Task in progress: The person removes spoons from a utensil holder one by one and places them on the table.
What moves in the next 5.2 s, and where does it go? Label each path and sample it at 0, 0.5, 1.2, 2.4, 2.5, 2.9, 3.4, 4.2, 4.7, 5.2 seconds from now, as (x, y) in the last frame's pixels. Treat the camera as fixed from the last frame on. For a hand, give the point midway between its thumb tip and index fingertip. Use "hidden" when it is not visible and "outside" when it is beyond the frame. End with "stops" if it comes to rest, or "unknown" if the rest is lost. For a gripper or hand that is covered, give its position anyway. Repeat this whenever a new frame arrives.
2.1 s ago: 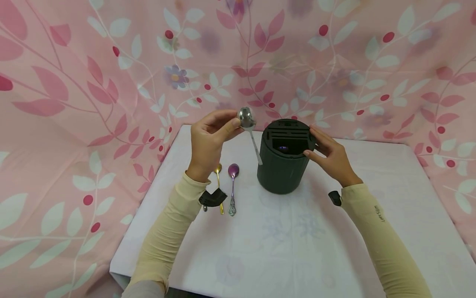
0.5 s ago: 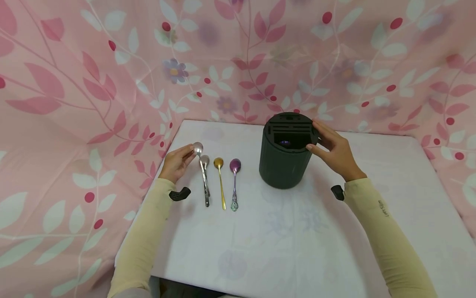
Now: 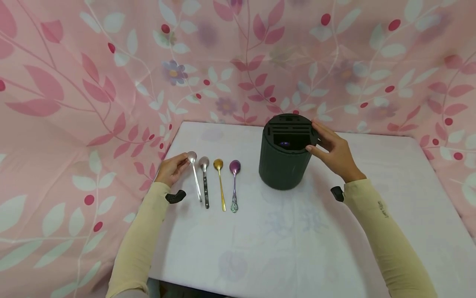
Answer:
left hand: (185, 154) (183, 158) (183, 161) (178, 160) (180, 158) (206, 139) (255, 135) (286, 144) (289, 140) (288, 134)

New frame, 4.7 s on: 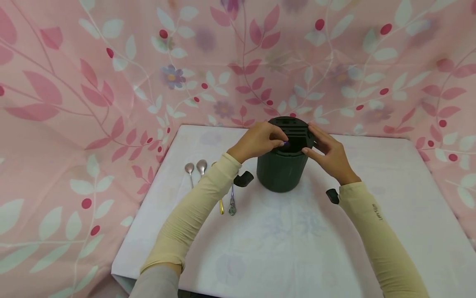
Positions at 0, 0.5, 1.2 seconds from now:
left hand: (285, 142) (283, 136) (279, 117)

